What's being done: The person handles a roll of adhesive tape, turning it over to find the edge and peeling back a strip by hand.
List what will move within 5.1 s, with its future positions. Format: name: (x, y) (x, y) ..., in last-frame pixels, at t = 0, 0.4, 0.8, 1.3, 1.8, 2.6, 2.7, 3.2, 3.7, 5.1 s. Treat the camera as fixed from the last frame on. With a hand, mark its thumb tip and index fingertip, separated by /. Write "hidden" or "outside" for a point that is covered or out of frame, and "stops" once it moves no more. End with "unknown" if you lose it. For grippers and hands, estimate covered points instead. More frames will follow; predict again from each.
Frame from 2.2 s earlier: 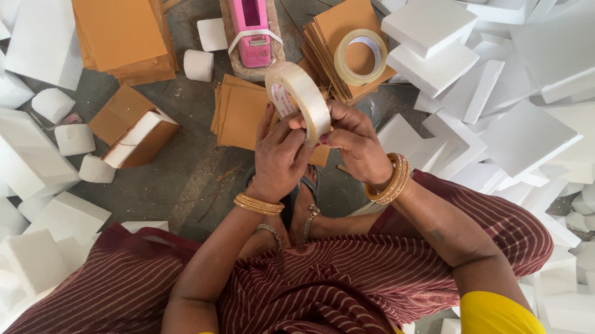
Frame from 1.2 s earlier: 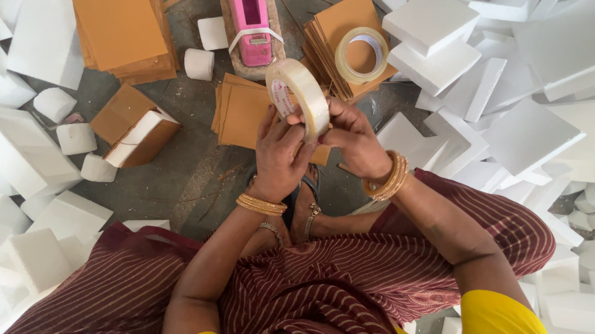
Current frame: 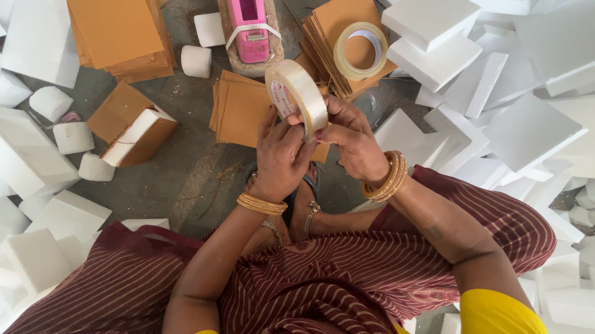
clear tape roll with red-printed core: (297, 98) (296, 96) (293, 96) (287, 98) (280, 96) (277, 113) (278, 115) (281, 118) (282, 104) (280, 90)
left hand: (313, 140)/(306, 129) (315, 138)/(306, 130) (314, 137)/(307, 124) (311, 135)/(306, 122) (310, 130)/(298, 120) (302, 140)/(295, 128) (301, 142)/(296, 131) (297, 140)/(298, 128) (306, 136)/(302, 126) (306, 127)/(300, 110)
right hand: (323, 132)/(306, 113) (323, 138)/(303, 107) (308, 137)/(305, 93) (305, 132)/(301, 95) (311, 125)/(312, 93) (317, 123)/(317, 121) (317, 124)/(318, 122) (318, 126)/(319, 126) (324, 124)/(327, 120) (324, 119)/(319, 96)

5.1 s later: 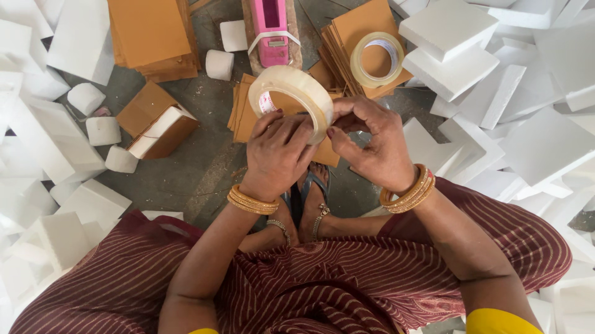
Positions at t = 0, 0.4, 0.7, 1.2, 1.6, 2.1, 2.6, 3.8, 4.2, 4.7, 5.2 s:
left hand: (316, 139)/(310, 123) (311, 137)/(311, 117) (308, 134)/(310, 116) (306, 135)/(311, 113) (300, 136)/(304, 118) (305, 143)/(303, 126) (307, 142)/(303, 127) (261, 116)/(277, 95) (269, 122)/(284, 94) (265, 120)/(290, 96) (268, 118)/(285, 95)
right hand: (333, 132)/(328, 110) (334, 133)/(328, 112) (334, 137)/(329, 114) (332, 131)/(326, 106) (327, 128)/(319, 108) (327, 127)/(315, 108) (331, 122)/(321, 111) (298, 135)/(317, 75) (293, 137)/(314, 79) (292, 138)/(315, 82) (291, 139)/(306, 89)

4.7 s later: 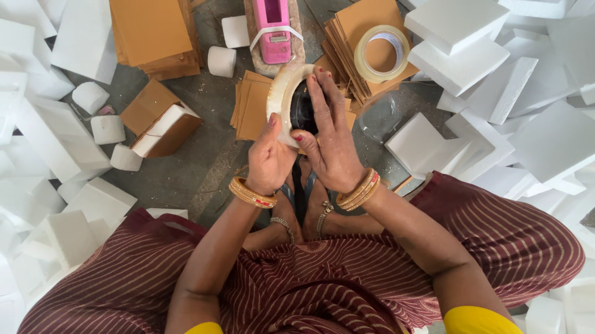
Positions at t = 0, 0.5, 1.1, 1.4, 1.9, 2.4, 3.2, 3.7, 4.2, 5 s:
clear tape roll with red-printed core: (294, 105) (292, 108) (282, 121) (284, 120) (277, 117) (295, 112) (280, 111) (290, 129) (285, 138) (279, 128)
black plastic dispenser hub: (304, 107) (304, 108) (298, 117) (300, 117) (293, 115) (314, 109) (313, 123) (308, 112) stops
left hand: (267, 116)/(292, 91) (270, 114)/(287, 90) (267, 113)/(277, 79) (266, 113)/(279, 81) (250, 111)/(272, 74) (312, 156)/(274, 71) (282, 107)/(265, 79) (282, 119)/(286, 102) (261, 134)/(268, 127) (266, 131)/(252, 123)
right hand: (293, 134)/(316, 77) (293, 134)/(307, 84) (291, 139)/(298, 99) (293, 139)/(300, 103) (287, 146)/(289, 92) (309, 140)/(307, 88) (300, 139)/(305, 106) (322, 104)/(312, 93) (292, 119)/(285, 102) (281, 106)/(272, 97)

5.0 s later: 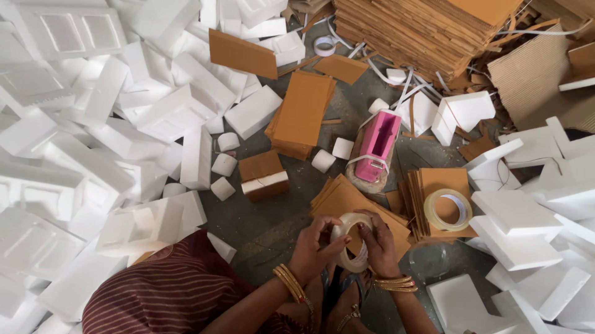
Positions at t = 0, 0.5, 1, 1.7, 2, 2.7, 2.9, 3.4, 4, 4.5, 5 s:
clear tape roll with red-printed core: (354, 241) (385, 239) (418, 243) (391, 231) (401, 232) (410, 231) (410, 229) (403, 229) stops
left hand: (347, 239)/(338, 227) (380, 246)/(370, 227) (425, 272)/(410, 240) (379, 244)/(384, 235) (395, 262)/(397, 246) (393, 256)/(406, 241) (390, 254)/(407, 238) (380, 254)/(395, 237) stops
right hand: (361, 225)/(357, 214) (393, 223)/(390, 213) (426, 226)/(426, 208) (405, 238)/(414, 216) (415, 251)/(423, 211) (416, 245)/(422, 200) (411, 244)/(423, 201) (402, 241)/(415, 202) (406, 238)/(409, 198) stops

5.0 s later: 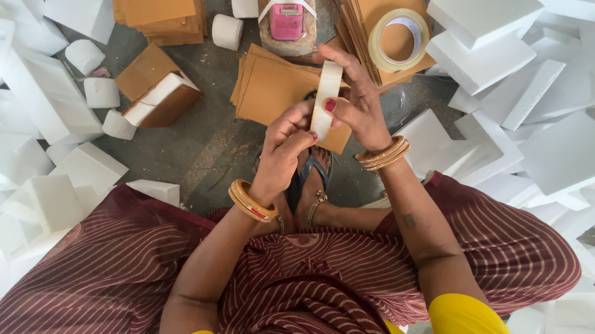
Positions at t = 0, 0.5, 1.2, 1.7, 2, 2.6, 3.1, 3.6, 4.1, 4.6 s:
left hand: (310, 134)/(327, 106) (310, 133)/(325, 102) (314, 133)/(329, 101) (312, 135)/(326, 102) (312, 137)/(324, 104) (313, 129)/(324, 100) (312, 132)/(319, 101) (311, 130)/(323, 98) (315, 131)/(320, 99) (329, 135)/(327, 97)
right hand: (330, 105)/(324, 49) (335, 101)/(326, 48) (337, 97)/(325, 47) (333, 104)/(325, 50) (332, 107)/(325, 50) (332, 101)/(327, 49) (327, 104)/(324, 51) (334, 99)/(327, 49) (333, 99)/(326, 52) (352, 82)/(336, 40)

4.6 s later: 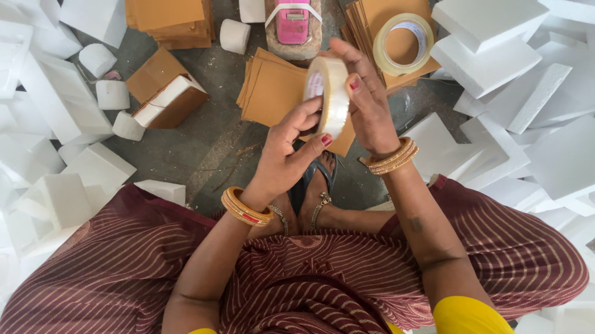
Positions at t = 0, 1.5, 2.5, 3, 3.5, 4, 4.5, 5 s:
clear tape roll with red-printed core: (326, 97) (291, 87) (298, 82) (298, 72) (298, 73) (280, 66) (276, 70) (287, 79)
left hand: (329, 135)/(327, 98) (307, 120)/(300, 90) (316, 118)/(309, 81) (311, 116)/(299, 73) (316, 123)/(306, 83) (307, 114)/(292, 78) (307, 112)/(295, 84) (313, 113)/(312, 91)
right hand: (351, 83)/(335, 42) (322, 102)/(312, 94) (327, 98)/(317, 89) (329, 109)/(311, 73) (326, 111)/(319, 92) (323, 112)/(329, 67) (320, 111)/(338, 57) (327, 113)/(344, 46)

